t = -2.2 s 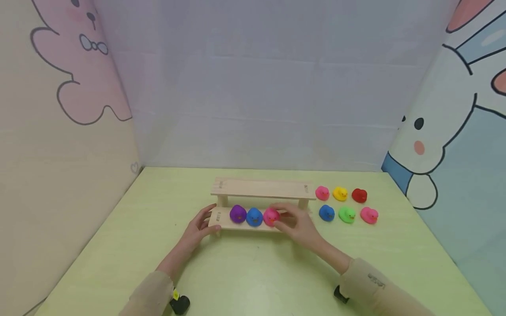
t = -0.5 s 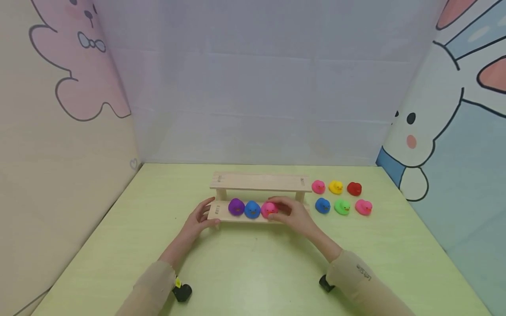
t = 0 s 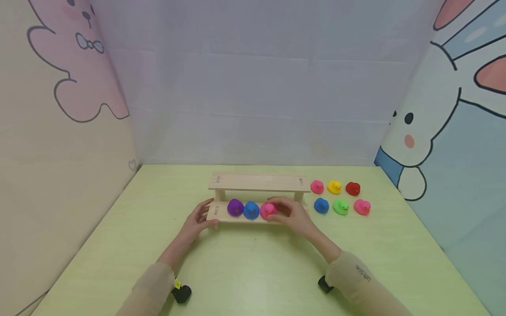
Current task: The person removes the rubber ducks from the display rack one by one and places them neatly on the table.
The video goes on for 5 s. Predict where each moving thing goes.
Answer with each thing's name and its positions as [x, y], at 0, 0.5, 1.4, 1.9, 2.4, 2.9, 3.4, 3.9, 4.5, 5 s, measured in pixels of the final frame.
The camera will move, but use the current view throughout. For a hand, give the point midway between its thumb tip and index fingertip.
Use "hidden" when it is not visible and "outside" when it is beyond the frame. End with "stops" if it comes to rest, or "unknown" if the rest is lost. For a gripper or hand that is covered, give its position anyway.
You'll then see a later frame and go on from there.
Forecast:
pink rubber duck: [269, 211] [280, 215] [324, 220] [326, 228] stops
right hand: [266, 209] [278, 214] [322, 217] [323, 224] [324, 227] [324, 228] [325, 229] [325, 228] [325, 212] [317, 203]

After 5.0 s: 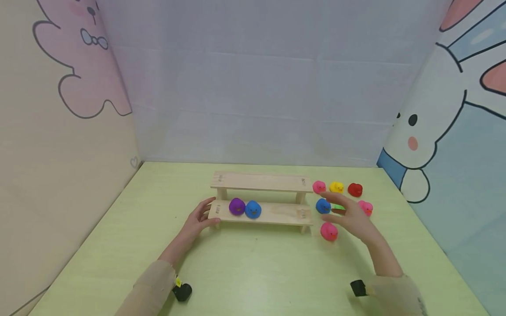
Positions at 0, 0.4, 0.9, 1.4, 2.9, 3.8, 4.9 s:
right hand: [319, 203] [304, 201] [277, 201] [259, 202] [251, 209] [250, 209] [256, 207]

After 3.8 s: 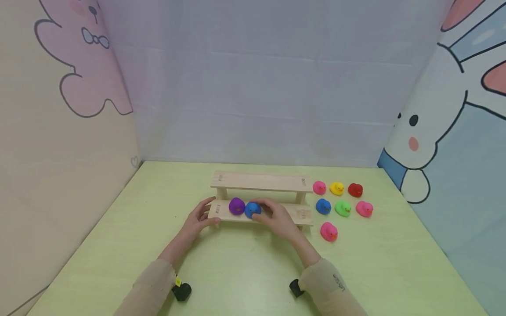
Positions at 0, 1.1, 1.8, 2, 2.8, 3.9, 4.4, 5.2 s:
blue rubber duck: [253, 210] [257, 208] [288, 216] [302, 216] [342, 217] [352, 232] stops
right hand: [250, 209] [256, 207] [287, 216] [303, 215] [341, 217] [352, 233] stops

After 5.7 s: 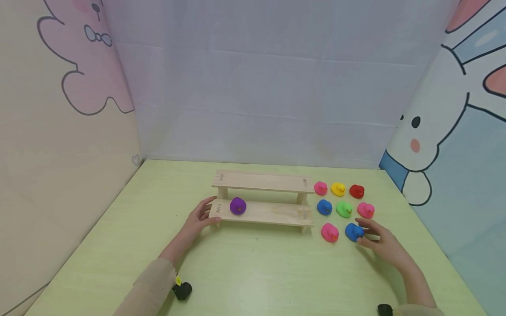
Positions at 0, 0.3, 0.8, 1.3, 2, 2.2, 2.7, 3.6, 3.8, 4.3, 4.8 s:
right hand: [353, 230] [353, 222] [336, 207] [297, 203] [251, 203] [243, 203] [234, 204] stops

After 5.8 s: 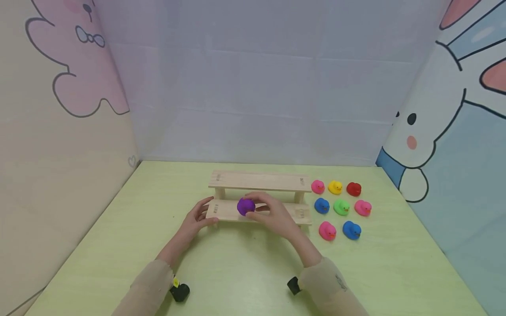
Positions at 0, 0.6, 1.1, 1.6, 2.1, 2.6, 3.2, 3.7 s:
purple rubber duck: [246, 206] [263, 210] [285, 212] [311, 215] [343, 214] [371, 217] [377, 228] [376, 231]
right hand: [243, 206] [260, 211] [283, 212] [309, 215] [342, 214] [370, 217] [376, 228] [376, 230]

